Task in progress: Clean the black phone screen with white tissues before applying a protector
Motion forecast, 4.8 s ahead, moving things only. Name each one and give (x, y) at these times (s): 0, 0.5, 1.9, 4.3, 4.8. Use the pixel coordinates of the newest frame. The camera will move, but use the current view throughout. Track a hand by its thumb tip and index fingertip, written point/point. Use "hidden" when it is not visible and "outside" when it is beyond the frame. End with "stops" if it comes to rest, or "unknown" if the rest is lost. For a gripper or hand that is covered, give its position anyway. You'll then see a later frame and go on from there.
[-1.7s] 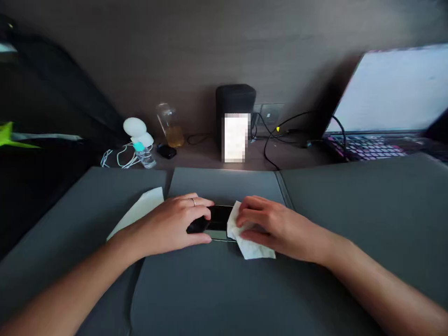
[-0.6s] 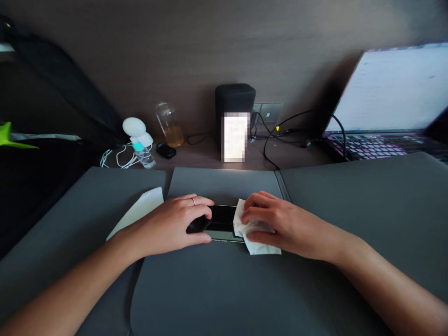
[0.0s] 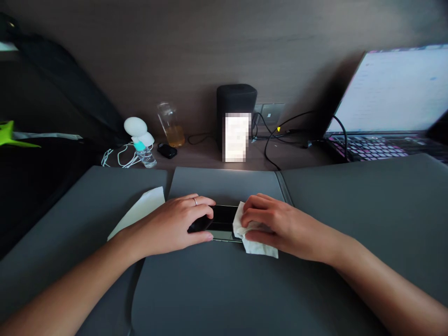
crumpled white tissue: (253, 232) (251, 231) (236, 230) (231, 229) (229, 231)
left hand: (210, 232)/(210, 222) (210, 232)/(211, 222) (211, 233)/(213, 222) (221, 246)/(235, 233) (219, 251)/(230, 236)
right hand: (247, 232)/(244, 234) (246, 234)/(245, 235) (241, 237)/(229, 231) unknown

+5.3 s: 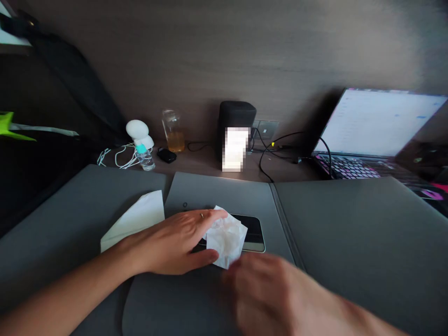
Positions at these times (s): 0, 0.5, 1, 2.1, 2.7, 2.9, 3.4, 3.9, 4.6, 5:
crumpled white tissue: (226, 237) (247, 233) (254, 246) (251, 239) (253, 235) (254, 239) (250, 243) (253, 235) (243, 235) (239, 242)
left hand: (215, 252)/(230, 215) (215, 243)/(226, 208) (209, 240)/(215, 221) (208, 240)/(211, 221) (210, 240)/(213, 223) stops
right hand: (231, 321)/(227, 330) (243, 235)/(244, 237) (252, 239)/(249, 245) (248, 235)/(244, 241) (249, 233)/(245, 238) (249, 236)/(244, 241) (250, 239)/(244, 241) (246, 233)/(243, 239) (239, 232)/(234, 234) (239, 239)/(235, 241)

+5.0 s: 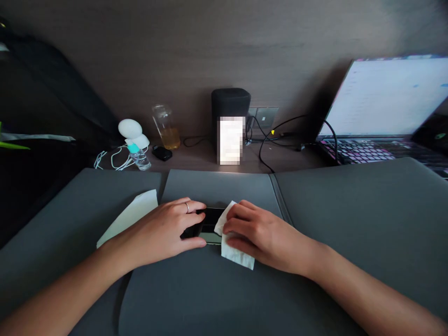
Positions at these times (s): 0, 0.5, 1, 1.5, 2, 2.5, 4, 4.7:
crumpled white tissue: (232, 239) (236, 238) (223, 227) (225, 229) (229, 226) (222, 227) (253, 231) (258, 226)
left hand: (202, 237)/(207, 221) (202, 236)/(206, 221) (202, 238)/(208, 221) (201, 237)/(206, 222) (203, 238)/(207, 220) (205, 238)/(213, 213) (208, 242)/(215, 217) (199, 239)/(210, 212)
right hand: (232, 236)/(229, 238) (231, 237)/(229, 243) (230, 250)/(222, 235) (235, 245)/(228, 245) (231, 239)/(223, 239) (227, 241)/(219, 235) (256, 244)/(244, 240) (268, 244)/(251, 234)

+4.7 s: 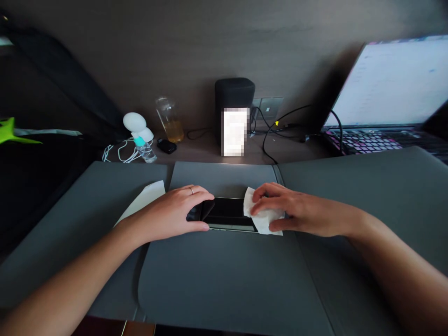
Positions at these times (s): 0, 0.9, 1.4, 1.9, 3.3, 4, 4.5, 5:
crumpled white tissue: (262, 213) (259, 215) (254, 214) (235, 218) (225, 212) (230, 210) (222, 207) (226, 209)
right hand: (271, 229)/(254, 221) (269, 229)/(256, 224) (258, 228)/(250, 223) (243, 220)/(231, 220) (233, 220)/(219, 218) (238, 217)/(222, 218) (236, 215)/(217, 210) (234, 216)/(219, 216)

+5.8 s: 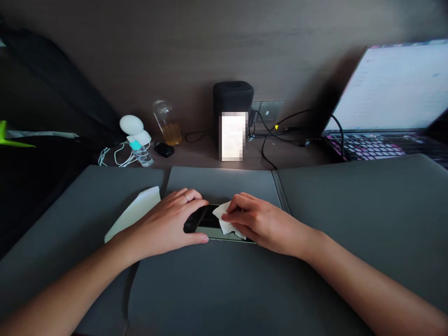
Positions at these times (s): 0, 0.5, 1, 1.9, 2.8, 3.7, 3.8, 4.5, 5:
crumpled white tissue: (226, 219) (224, 221) (226, 221) (236, 219) (247, 233) (229, 232) (233, 231) (235, 232) (231, 218)
right hand: (235, 222)/(222, 223) (233, 226)/(220, 226) (234, 222)/(225, 228) (241, 221)/(238, 229) (248, 239)/(240, 235) (235, 233)/(233, 236) (236, 232)/(233, 237) (240, 238)/(236, 239) (236, 220)/(232, 226)

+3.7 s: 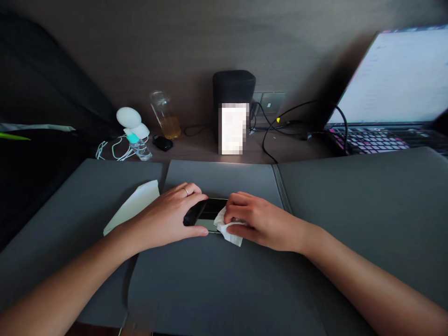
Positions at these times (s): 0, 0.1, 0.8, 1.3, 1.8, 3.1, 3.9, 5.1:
crumpled white tissue: (229, 226) (232, 225) (235, 226) (231, 212) (222, 215) (213, 222) (223, 216) (231, 217)
right hand: (235, 227)/(233, 230) (236, 226)/(233, 230) (240, 231)/(236, 233) (237, 213)/(232, 219) (225, 225)/(214, 220) (224, 238)/(211, 225) (232, 223)/(219, 224) (233, 225)/(223, 226)

